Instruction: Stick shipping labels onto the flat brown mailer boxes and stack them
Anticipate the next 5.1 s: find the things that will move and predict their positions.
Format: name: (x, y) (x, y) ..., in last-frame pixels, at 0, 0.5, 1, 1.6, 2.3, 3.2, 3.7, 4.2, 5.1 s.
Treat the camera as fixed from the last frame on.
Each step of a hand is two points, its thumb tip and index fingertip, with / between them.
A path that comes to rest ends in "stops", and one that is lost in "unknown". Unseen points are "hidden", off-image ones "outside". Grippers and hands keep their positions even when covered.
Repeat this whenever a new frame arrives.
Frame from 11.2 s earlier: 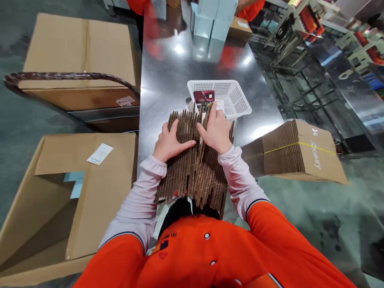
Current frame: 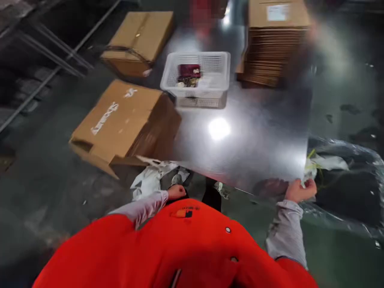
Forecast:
strip of shipping labels: hidden (130, 164) (121, 161) (94, 185) (65, 175) (89, 178) (91, 136) (29, 124) (80, 170)
flat brown mailer box: (117, 120) (117, 120) (117, 120) (117, 120) (117, 120) (117, 120) (113, 121) (167, 132) (105, 166)
left hand: (192, 189)/(186, 193) (123, 150)/(121, 146) (122, 158)/(126, 157) (102, 177)/(109, 177) (57, 162)/(74, 166) (77, 192)/(97, 185) (81, 114)/(85, 118) (27, 140)/(50, 131) (73, 154)/(87, 156)
right hand: (296, 178)/(303, 176) (136, 191)/(146, 188) (106, 193)/(122, 192) (86, 183)/(89, 169) (56, 167)/(79, 161) (112, 117)/(118, 99) (123, 135)/(142, 129) (163, 152)/(190, 144) (76, 143)/(89, 145)

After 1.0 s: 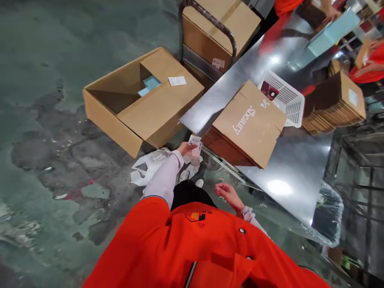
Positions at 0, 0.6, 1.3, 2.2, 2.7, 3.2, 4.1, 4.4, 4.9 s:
strip of shipping labels: (194, 149) (210, 176) (221, 165) (219, 170) (231, 128) (269, 120) (242, 167) (226, 157) (249, 143)
flat brown mailer box: (250, 122) (250, 122) (250, 122) (250, 122) (257, 124) (311, 160) (312, 183) stops
flat brown mailer box: hidden hidden hidden hidden hidden (235, 116) (235, 116) (235, 116) (248, 123)
left hand: (200, 146)/(198, 145) (215, 170)/(211, 169) (227, 152)/(218, 155) (220, 184)/(216, 177) (243, 107)/(238, 110) (270, 137)/(259, 127) (258, 153)/(245, 153) (228, 171)/(222, 169) unknown
right hand: (216, 187)/(216, 187) (215, 174)/(214, 159) (232, 158)/(230, 154) (250, 117)/(262, 105) (265, 143)/(271, 141) (314, 177)/(321, 174) (257, 142)/(254, 145) (253, 112)/(259, 110) (267, 143)/(263, 141)

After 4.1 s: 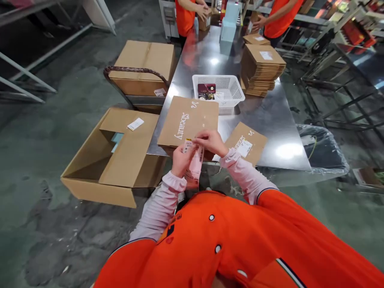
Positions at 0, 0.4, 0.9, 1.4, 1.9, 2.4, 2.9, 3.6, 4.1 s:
strip of shipping labels: (193, 162) (186, 161) (187, 142) (187, 114) (199, 161) (190, 152) (172, 152) (189, 114) (201, 163)
flat brown mailer box: (189, 122) (189, 122) (196, 124) (251, 122) (245, 141) (245, 141) (245, 141) (245, 141) hidden
flat brown mailer box: hidden hidden hidden (189, 123) (189, 123) (189, 123) (189, 122) (246, 124) (250, 152)
left hand: (195, 146)/(192, 151) (187, 172)/(187, 173) unknown
right hand: (191, 138)/(194, 141) (188, 116)/(194, 111) (208, 132)/(210, 131) (263, 137)/(274, 131) (201, 146)/(200, 140) (192, 118)/(195, 118) (194, 149)/(192, 150) (259, 141)/(267, 137) (200, 153)/(200, 146)

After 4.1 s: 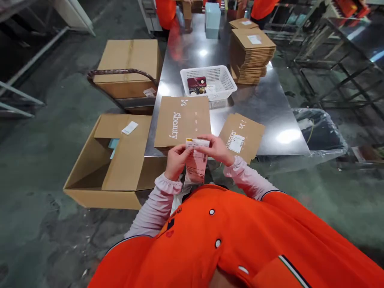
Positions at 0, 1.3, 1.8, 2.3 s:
strip of shipping labels: (196, 160) hidden hidden (212, 158)
flat brown mailer box: (183, 121) (183, 117) (273, 117) (271, 131)
right hand: (194, 150)/(194, 143) (200, 129)/(206, 125) (262, 132)/(269, 125) (202, 147)/(202, 145)

